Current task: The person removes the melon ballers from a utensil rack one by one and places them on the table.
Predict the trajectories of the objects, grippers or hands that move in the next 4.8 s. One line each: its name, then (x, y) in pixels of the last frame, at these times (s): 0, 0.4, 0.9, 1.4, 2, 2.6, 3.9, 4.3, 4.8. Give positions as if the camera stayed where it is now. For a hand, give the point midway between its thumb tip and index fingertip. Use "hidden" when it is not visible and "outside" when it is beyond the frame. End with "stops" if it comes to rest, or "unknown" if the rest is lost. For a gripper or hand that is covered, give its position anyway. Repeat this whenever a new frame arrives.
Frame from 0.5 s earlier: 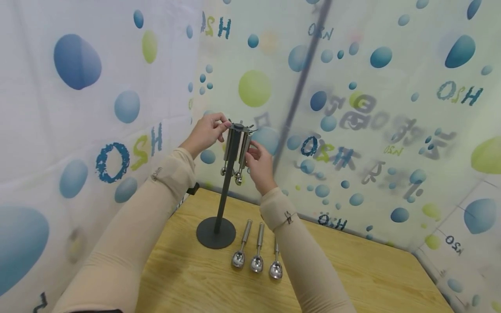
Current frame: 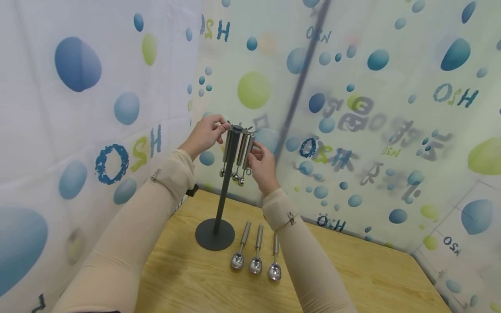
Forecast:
steel melon baller: (247, 158) (249, 158) (254, 162) (263, 170) (274, 183) (285, 198) (297, 224) (298, 232) (298, 242)
right hand: (246, 146) (249, 146) (253, 150) (261, 158) (272, 170) (283, 185) (294, 213) (295, 220) (295, 229)

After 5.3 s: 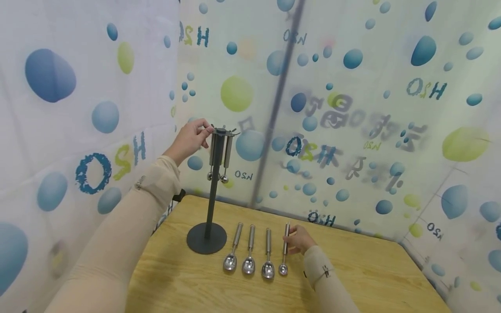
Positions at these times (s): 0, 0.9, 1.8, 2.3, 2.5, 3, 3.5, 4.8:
right hand: (282, 236) (278, 248) (279, 247) (275, 217) (266, 198) (246, 169) (230, 153) (222, 147)

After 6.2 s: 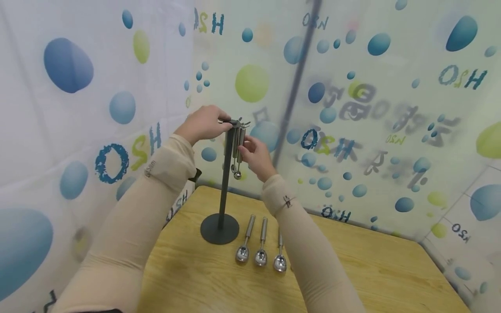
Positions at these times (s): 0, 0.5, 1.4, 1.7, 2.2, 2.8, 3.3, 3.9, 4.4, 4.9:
steel melon baller: (240, 153) (239, 153) (238, 153) (242, 154) (241, 155) (239, 157) (238, 157) (236, 155) (228, 156) (225, 156)
right hand: (234, 141) (233, 142) (232, 142) (236, 142) (235, 143) (231, 147) (230, 144) (228, 145) (221, 146) (217, 144)

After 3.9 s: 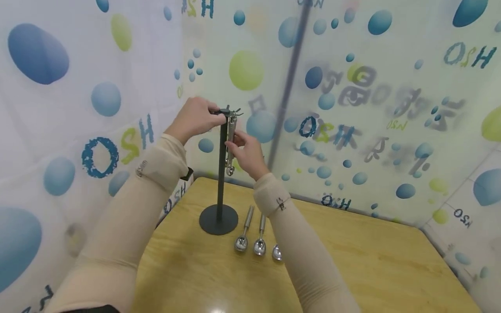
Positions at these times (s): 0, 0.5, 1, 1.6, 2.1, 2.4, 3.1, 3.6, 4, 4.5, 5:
steel melon baller: (230, 148) (221, 148) (218, 148) (219, 150) (229, 155) (241, 160) (267, 170) (283, 178) (297, 184) (308, 190) (311, 193)
left hand: (217, 119) (217, 111) (213, 111) stops
right hand: (221, 137) (214, 138) (210, 136) (212, 134) (223, 139) (235, 143) (262, 154) (278, 163) (293, 169) (304, 176) (307, 180)

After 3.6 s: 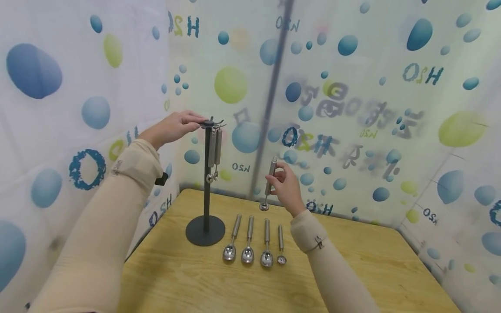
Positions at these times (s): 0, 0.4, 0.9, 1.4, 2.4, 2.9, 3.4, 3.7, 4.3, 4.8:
steel melon baller: (269, 184) (282, 190) (293, 194) (295, 198) (302, 211) (304, 215) (303, 221) (302, 224) (300, 231) (297, 237)
right hand: (264, 171) (278, 176) (288, 181) (291, 185) (298, 199) (300, 204) (301, 208) (300, 211) (296, 217) (293, 223)

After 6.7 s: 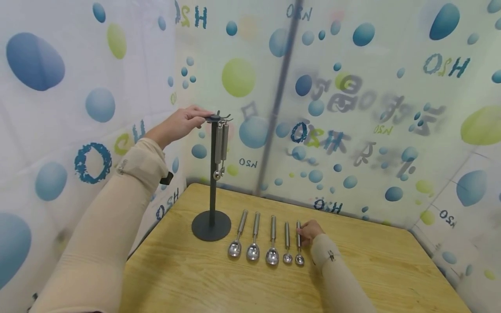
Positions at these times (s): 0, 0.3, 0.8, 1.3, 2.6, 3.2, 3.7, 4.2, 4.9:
right hand: (295, 231) (294, 232) (297, 232) (294, 218) (260, 169) (241, 155) (232, 147) (220, 137) (218, 137)

